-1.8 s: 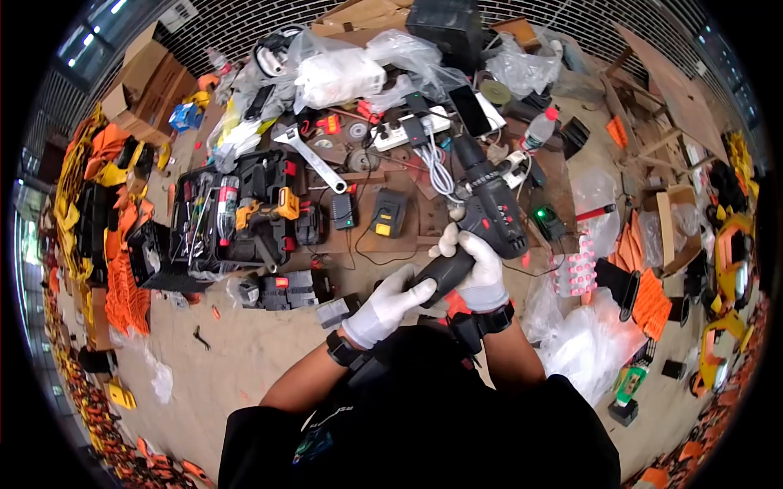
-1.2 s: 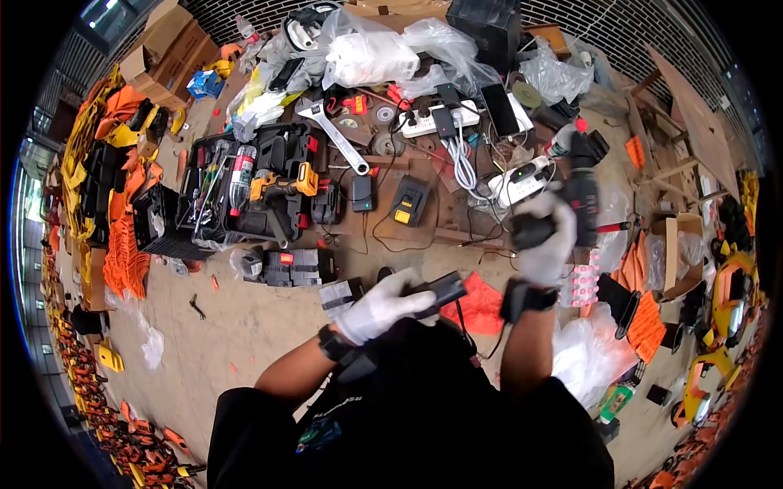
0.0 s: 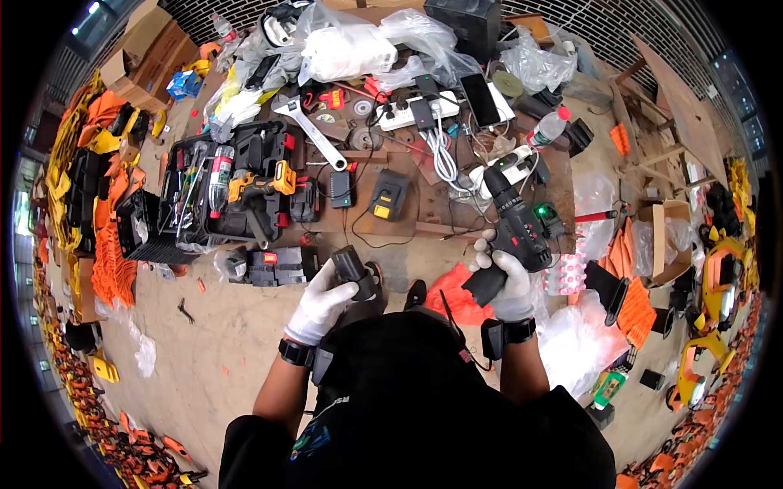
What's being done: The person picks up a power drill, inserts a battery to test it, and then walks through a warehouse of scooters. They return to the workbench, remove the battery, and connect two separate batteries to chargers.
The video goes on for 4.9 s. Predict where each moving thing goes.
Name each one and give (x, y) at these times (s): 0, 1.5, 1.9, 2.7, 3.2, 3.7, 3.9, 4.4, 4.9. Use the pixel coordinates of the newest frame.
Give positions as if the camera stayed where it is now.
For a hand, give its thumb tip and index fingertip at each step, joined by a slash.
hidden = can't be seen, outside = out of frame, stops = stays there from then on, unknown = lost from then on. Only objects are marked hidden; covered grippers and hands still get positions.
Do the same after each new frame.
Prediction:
black cordless drill: (513, 226) (252, 189) (255, 158) (263, 146) stops
black drill battery: (354, 271) (241, 268) (236, 273) (282, 235) (345, 227) (392, 237) (416, 229) (438, 220) (435, 215)
thin black charging cable: (454, 218) hidden hidden (433, 174) (478, 234) (472, 233) (481, 220) (482, 199) (480, 199)
left hand: (354, 282)/(358, 258) (244, 261)/(249, 259) (235, 265)/(242, 261) (284, 235)/(290, 232) (347, 227)/(352, 230) (400, 235)/(399, 235) (425, 235)/(417, 230) (446, 232)/(445, 210) (444, 221)/(440, 209)
right hand: (498, 252)/(491, 232) (264, 192)/(255, 171) (265, 159)/(254, 143) (433, 153)/(433, 148) (472, 256)/(473, 252) (448, 234)/(443, 240) (464, 226)/(458, 227) (475, 202)/(465, 203) (476, 200)/(466, 201)

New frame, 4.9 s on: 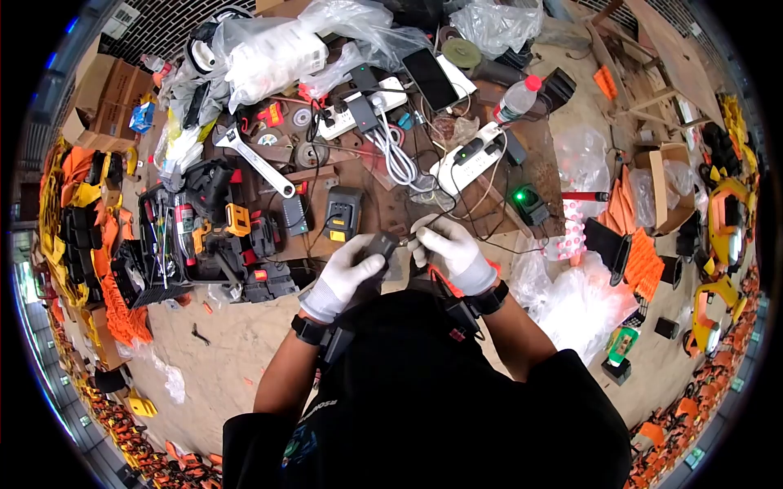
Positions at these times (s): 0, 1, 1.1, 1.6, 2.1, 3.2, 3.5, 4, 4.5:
black drill battery: (379, 252) (381, 245) (379, 245) (382, 253) (380, 254) (382, 252) (386, 251) (358, 211) (394, 202)
thin black charging cable: (428, 224) (422, 223) (422, 223) (424, 226) (421, 231) (422, 230) (425, 228) (360, 175) (398, 174)
left hand: (387, 261)/(386, 239) (387, 254)/(379, 220) (387, 257)/(379, 224) (388, 266)/(376, 230) (388, 267)/(376, 232) (394, 265)/(380, 234) (394, 264)/(383, 232) (363, 212)/(347, 194) (403, 204)/(386, 187)
right hand: (424, 227)/(414, 227) (407, 231)/(406, 225) (406, 233)/(405, 228) (407, 238)/(403, 234) (401, 244)/(401, 239) (399, 244)/(398, 239) (400, 246)/(399, 241) (475, 254)/(475, 249) (488, 282)/(490, 280)

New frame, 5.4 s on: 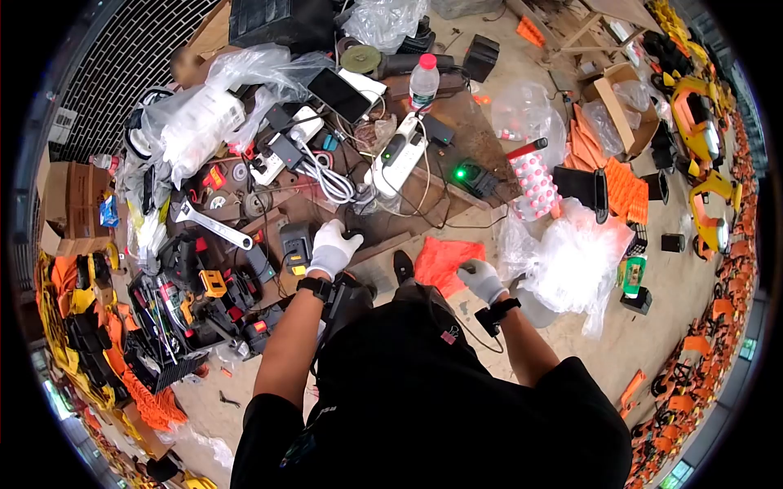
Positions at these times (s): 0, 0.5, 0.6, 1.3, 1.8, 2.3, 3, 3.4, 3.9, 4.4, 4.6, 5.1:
black drill battery: (350, 237) (351, 241) (351, 241) (386, 254) (416, 247) (421, 245) (466, 226) (475, 228) (504, 195) (484, 170) (479, 168) (474, 172)
thin black charging cable: (343, 213) (354, 214) (353, 214) (364, 225) (365, 222) (371, 220) (360, 226) (345, 235) (341, 238) (333, 246) (330, 244) (324, 242)
left hand: (360, 234)/(341, 228) (359, 253)/(344, 228) (360, 251)/(345, 228) (378, 243)/(376, 247) (385, 241)/(390, 222) (397, 241)/(394, 232) (360, 246)/(362, 234) (364, 248)/(366, 238) (360, 256)/(363, 246) (347, 265)/(348, 255) (343, 265)/(345, 256) (336, 259)/(339, 249)
right hand: (458, 268)/(462, 267) (456, 269)/(458, 267) (455, 268)/(458, 266) (383, 267)/(384, 233) (419, 253)/(402, 235) (412, 246)/(408, 239) (461, 241)/(464, 207) (472, 242)/(479, 211) (504, 201)/(512, 183) (482, 175)/(488, 156) (476, 173)/(483, 155) (471, 177)/(476, 157)

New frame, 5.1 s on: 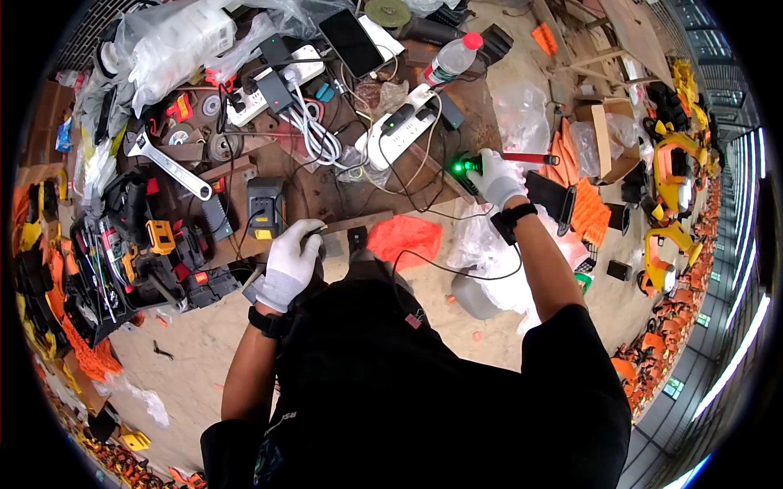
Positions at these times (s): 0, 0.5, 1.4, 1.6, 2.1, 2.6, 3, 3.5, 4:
left hand: (315, 233)/(319, 222) (323, 226)/(326, 216) (320, 239)/(322, 226) (322, 239)/(324, 228) (328, 225)/(330, 214) (340, 217)/(343, 207) (334, 225)/(338, 214) unknown
right hand: (470, 170)/(480, 151) (467, 170)/(478, 152) (474, 176)/(493, 145) (465, 173)/(485, 153) (467, 166)/(482, 150) (460, 165)/(484, 160) (459, 156)/(485, 151) (463, 169)/(480, 145) (457, 149)/(478, 147)

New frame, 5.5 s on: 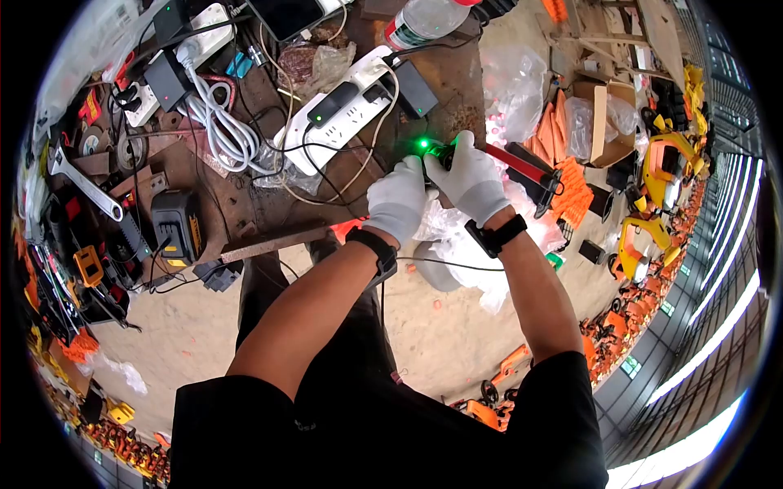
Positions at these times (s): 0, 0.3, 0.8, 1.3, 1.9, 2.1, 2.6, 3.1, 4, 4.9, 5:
thin black charging cable: (351, 208) (348, 208) (348, 210) (347, 207) (349, 206) (347, 206) (327, 198) (215, 231) (228, 243) stops
left hand: (434, 189)/(409, 170) (436, 188)/(408, 171) (431, 190)/(408, 171) (428, 188)/(408, 169) (427, 184)/(407, 169) (431, 186)/(408, 167) (417, 213)/(417, 183) (212, 298)/(212, 296) (223, 324)/(221, 322) (226, 334)/(230, 334) (228, 341)/(232, 340)
right hand: (426, 156)/(461, 148) (428, 154)/(461, 145) (428, 154)/(462, 148) (419, 161)/(458, 152) (427, 172)/(465, 134) (438, 181)/(476, 141) (453, 257)/(473, 239) (395, 301)/(398, 299) (384, 215)/(403, 195) (264, 215)/(277, 207) (262, 210)/(273, 203)

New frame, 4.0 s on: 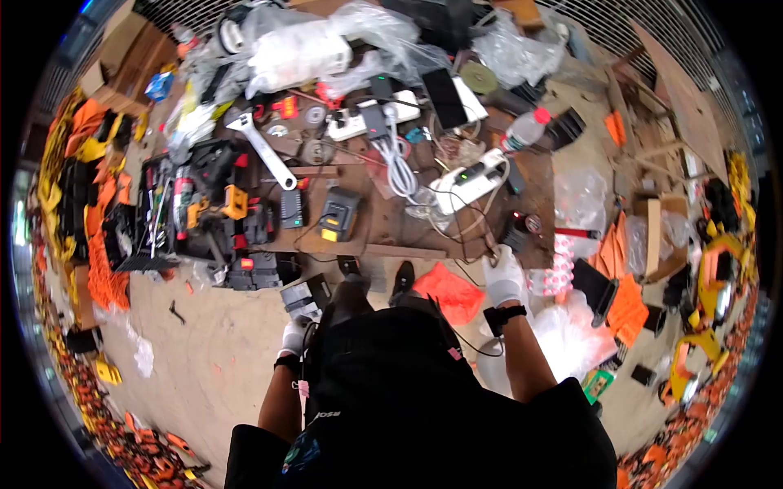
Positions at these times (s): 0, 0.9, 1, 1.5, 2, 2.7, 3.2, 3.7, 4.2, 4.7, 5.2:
yellow and black impact wrench: (214, 209) (214, 209) (214, 209) (214, 209) (214, 209) (214, 209) (214, 209) (230, 200) (223, 207) (227, 209) (244, 205)
left hand: (314, 320)/(310, 320) (312, 329)/(313, 333) (311, 335)/(313, 338) (319, 359)/(321, 365) (302, 342)/(304, 344) (219, 336)/(218, 332) (264, 391)/(267, 391) (289, 411)/(292, 410) (235, 370)/(238, 369) (220, 358)/(223, 359) (217, 344)/(219, 344)
right hand: (485, 255)/(499, 245) (421, 217)/(427, 219) (414, 221)/(420, 222) (422, 225)/(423, 229) (427, 241)/(427, 244) (238, 403)/(243, 382) (223, 240)/(236, 226) (232, 202)/(243, 189) (213, 226)/(225, 212) (203, 241)/(210, 233) (314, 294)/(320, 293)

